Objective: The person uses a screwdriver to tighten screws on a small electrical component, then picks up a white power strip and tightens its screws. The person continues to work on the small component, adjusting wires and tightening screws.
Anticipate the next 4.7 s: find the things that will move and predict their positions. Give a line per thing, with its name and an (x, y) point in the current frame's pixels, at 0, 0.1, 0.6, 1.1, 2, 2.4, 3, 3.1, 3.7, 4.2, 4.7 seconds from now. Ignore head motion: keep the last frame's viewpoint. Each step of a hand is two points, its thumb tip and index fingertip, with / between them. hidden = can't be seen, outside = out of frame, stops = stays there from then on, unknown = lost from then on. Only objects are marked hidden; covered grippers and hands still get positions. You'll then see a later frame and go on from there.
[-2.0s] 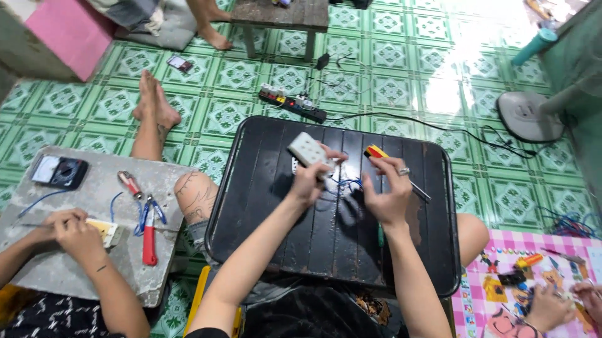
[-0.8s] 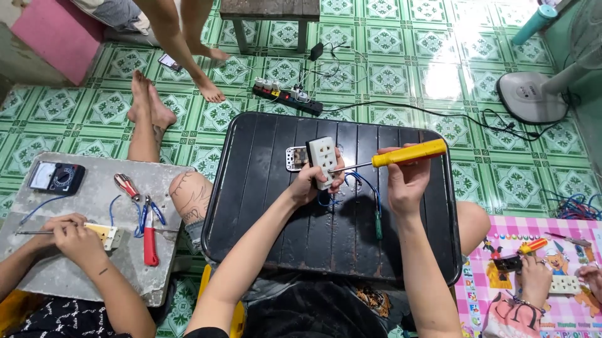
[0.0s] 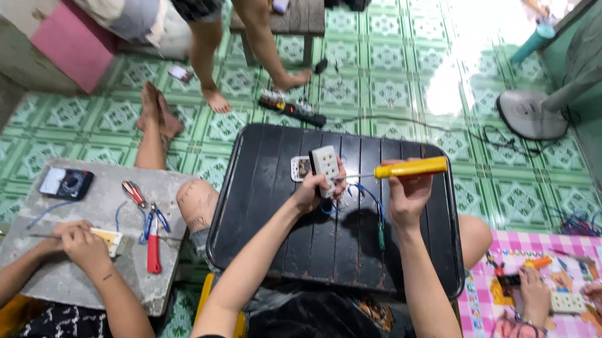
white power strip with black back and blue wires: (325, 170) (325, 169) (324, 165) (313, 161) stops
large yellow and red screwdriver: (395, 170) (394, 170) (390, 168) (383, 169) (379, 168) stops
left hand: (328, 187)/(340, 161) (330, 186)/(341, 161) (333, 181)/(339, 166) (324, 179)/(326, 153) (326, 178)/(324, 150) (326, 177)/(325, 152) (323, 177)/(321, 150) (323, 177)/(321, 150) (324, 178)/(323, 151) stops
right hand: (391, 177)/(408, 162) (388, 178)/(406, 162) (396, 170)/(446, 148) (423, 173)/(439, 154) (421, 171)/(433, 155) (425, 170)/(429, 151) (420, 170)/(424, 156) (417, 169)/(424, 154) (423, 168)/(427, 153) (417, 169)/(425, 155) (421, 166)/(427, 152)

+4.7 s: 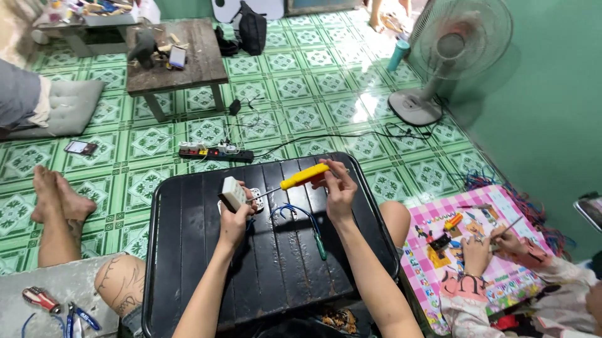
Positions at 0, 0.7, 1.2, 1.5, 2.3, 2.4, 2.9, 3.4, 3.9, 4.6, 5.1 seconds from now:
white power strip with black back and blue wires: (233, 195) (224, 193) (226, 193) (226, 193) (247, 197) (251, 198) (257, 201) (258, 203) (257, 203) (259, 202) (253, 201)
large yellow and red screwdriver: (293, 181) (286, 186) (285, 198) (283, 203) (290, 205) (291, 205) (304, 204) stops
left hand: (253, 209)/(244, 185) (241, 205)/(222, 174) (239, 207)/(228, 175) (238, 208)/(228, 176) (258, 210)/(247, 181) (260, 211)/(251, 182) (267, 214)/(257, 183) (269, 216)/(255, 184) (268, 214)/(254, 182) (271, 216)/(257, 183) (266, 213)/(252, 184)
right hand: (327, 172)/(327, 158) (313, 178)/(315, 166) (289, 203)/(291, 192) (286, 211)/(285, 199) (292, 211)/(287, 202) (282, 214)/(280, 203) (274, 209)/(278, 210) (274, 209)/(278, 211) (273, 211)/(273, 210) stops

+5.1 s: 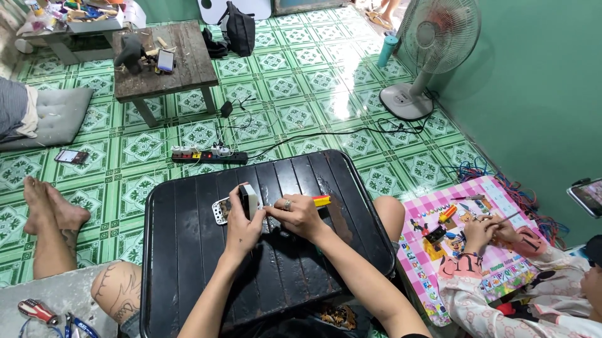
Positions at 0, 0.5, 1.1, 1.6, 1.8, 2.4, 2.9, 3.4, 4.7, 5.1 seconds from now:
white power strip with black back and blue wires: (248, 202) (256, 206) (261, 210) (255, 207) (241, 205) (246, 206) (248, 206) (247, 208) (256, 206) (256, 204)
left hand: (262, 213)/(246, 185) (265, 219)/(256, 186) (266, 227)/(264, 192) (268, 218)/(253, 186) (238, 198)/(235, 179) (229, 191)/(250, 177) (239, 194)/(250, 178) (239, 194)/(250, 180) (258, 202)/(253, 189) (258, 200)/(253, 185)
right hand: (268, 211)/(266, 209) (270, 215)/(266, 215) (271, 222)/(268, 221) (273, 215)/(271, 215) (279, 205)/(275, 204) (280, 202)/(267, 197) (275, 200)/(265, 200) (276, 200)/(269, 200) (278, 206)/(276, 204) (273, 204)/(275, 206)

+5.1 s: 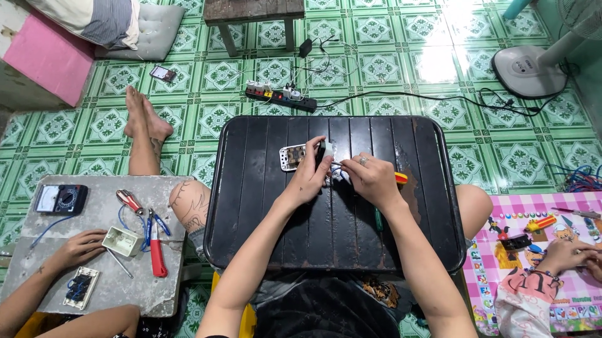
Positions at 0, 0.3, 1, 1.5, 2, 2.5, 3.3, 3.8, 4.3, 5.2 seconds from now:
left hand: (329, 156)/(326, 138) (328, 156)/(327, 139) (334, 160)/(328, 138) (333, 158)/(327, 135) (329, 159)/(322, 137) (331, 158)/(325, 137) (330, 159)/(328, 142) (329, 156)/(331, 136) (307, 143)/(324, 134) (329, 156)/(331, 147)

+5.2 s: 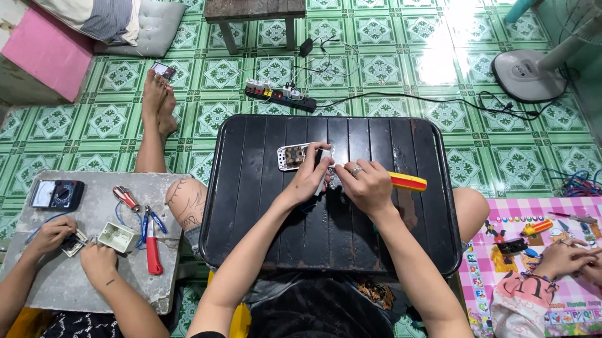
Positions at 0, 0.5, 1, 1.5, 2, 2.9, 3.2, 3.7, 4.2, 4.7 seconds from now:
white power strip with black back and blue wires: (325, 162) (328, 169) (330, 167) (326, 167) (324, 166) (330, 174) (323, 164) (330, 170) (324, 168) (311, 163)
large yellow and red screwdriver: (387, 178) (380, 185) (378, 179) (376, 176) (376, 185) (380, 188) (374, 181) (382, 186) (374, 182) (389, 178)
left hand: (327, 157)/(330, 149) (342, 174)/(339, 158) (337, 173)/(337, 152) (335, 170)/(333, 151) (335, 169)/(333, 150) (341, 177)/(341, 161) (333, 164)/(330, 146) (340, 179)/(339, 161) (333, 165)/(331, 151) (309, 146)/(315, 133)
right hand: (339, 167)/(339, 169) (341, 179)/(342, 173) (341, 172)/(341, 174) (339, 173)/(335, 161) (339, 175)/(339, 173) (341, 183)/(339, 181) (341, 170)/(338, 172) (342, 179)/(340, 178) (336, 170)/(334, 174) (353, 160)/(351, 160)

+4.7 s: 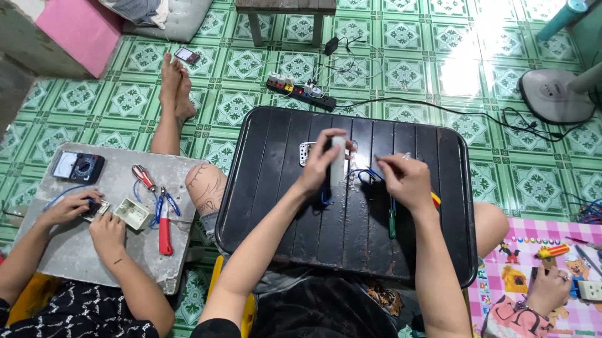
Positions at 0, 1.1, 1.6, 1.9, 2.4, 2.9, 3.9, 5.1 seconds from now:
white power strip with black back and blue wires: (337, 161) (329, 147) (341, 145) (352, 147) (346, 158) (333, 157) (354, 192) (356, 191)
large yellow and red screwdriver: (414, 185) (406, 183) (411, 194) (412, 194) (413, 197) (408, 194) (427, 164) (390, 165)
left hand: (337, 144)/(344, 132) (316, 141)/(324, 119) (320, 137)/(334, 129) (335, 144)/(337, 141) (334, 148)/(357, 158) (322, 136)/(354, 151) (364, 211)/(363, 183) (369, 190)/(371, 185)
right hand: (379, 163)/(377, 163) (384, 168)/(383, 162) (360, 175)/(363, 159) (359, 174)/(370, 156) (374, 166)/(378, 150) (392, 189)/(395, 174) (436, 152)/(422, 137) (372, 177)/(376, 154)

